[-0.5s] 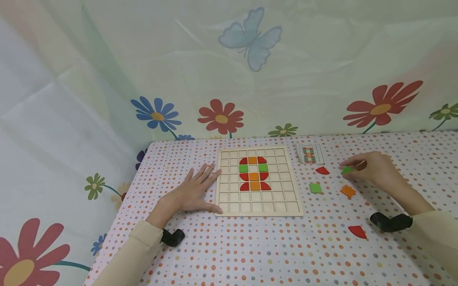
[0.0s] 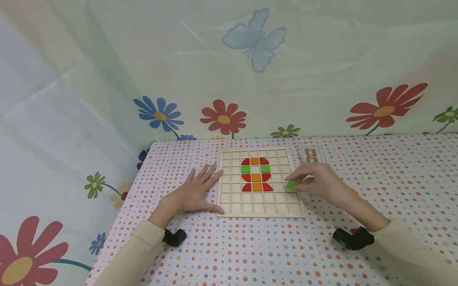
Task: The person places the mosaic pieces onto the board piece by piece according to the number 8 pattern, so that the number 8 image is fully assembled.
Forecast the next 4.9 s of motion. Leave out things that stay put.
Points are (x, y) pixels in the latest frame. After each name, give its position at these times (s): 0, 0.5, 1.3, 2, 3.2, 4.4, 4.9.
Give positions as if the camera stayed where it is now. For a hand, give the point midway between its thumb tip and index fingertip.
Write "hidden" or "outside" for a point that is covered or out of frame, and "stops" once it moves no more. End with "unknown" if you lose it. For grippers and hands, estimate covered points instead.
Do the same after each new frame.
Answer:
green square mosaic tile: (291, 185) (269, 196) stops
green square mosaic tile: (318, 189) (318, 189) (318, 189) hidden (317, 188) (250, 194) (247, 196)
right hand: (299, 186) (276, 197) (275, 199) (297, 198) (324, 191) (258, 196) (253, 198)

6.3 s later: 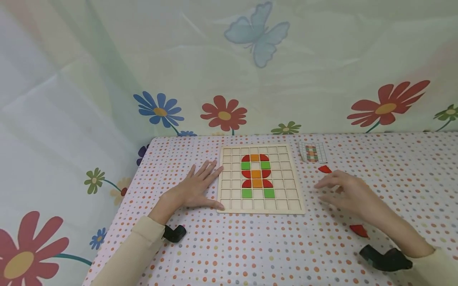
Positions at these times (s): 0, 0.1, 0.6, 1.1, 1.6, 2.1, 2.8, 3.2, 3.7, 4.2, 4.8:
orange square mosaic tile: (351, 190) (351, 190) (350, 189) (348, 189) (334, 188) (276, 197) (258, 205) stops
right hand: (326, 196) (343, 192) (360, 189) (358, 189) (342, 189) (284, 198) (267, 205) (266, 205) (284, 218) (369, 234) (367, 228)

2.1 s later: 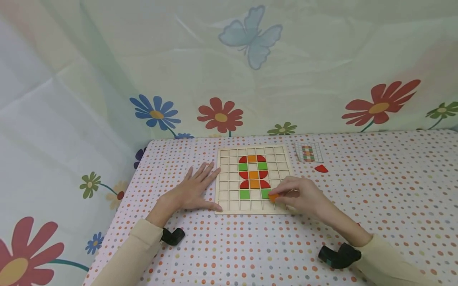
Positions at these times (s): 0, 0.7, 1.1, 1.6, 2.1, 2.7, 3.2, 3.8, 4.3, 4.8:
orange square mosaic tile: (273, 197) (255, 205) stops
red quarter-circle mosaic tile: (355, 229) (355, 229) (355, 229) (355, 229) (355, 229) (353, 224) (350, 224) (263, 199) (246, 203) (245, 203)
right hand: (281, 197) (265, 205) (263, 205) (281, 218) (366, 232) (363, 226) (354, 225) (269, 201) (252, 204) (252, 204)

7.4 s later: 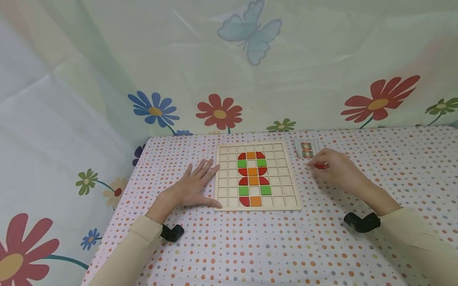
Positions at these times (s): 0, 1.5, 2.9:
red quarter-circle mosaic tile: (319, 166) (310, 171) (266, 199)
right hand: (318, 171) (314, 178) (275, 199)

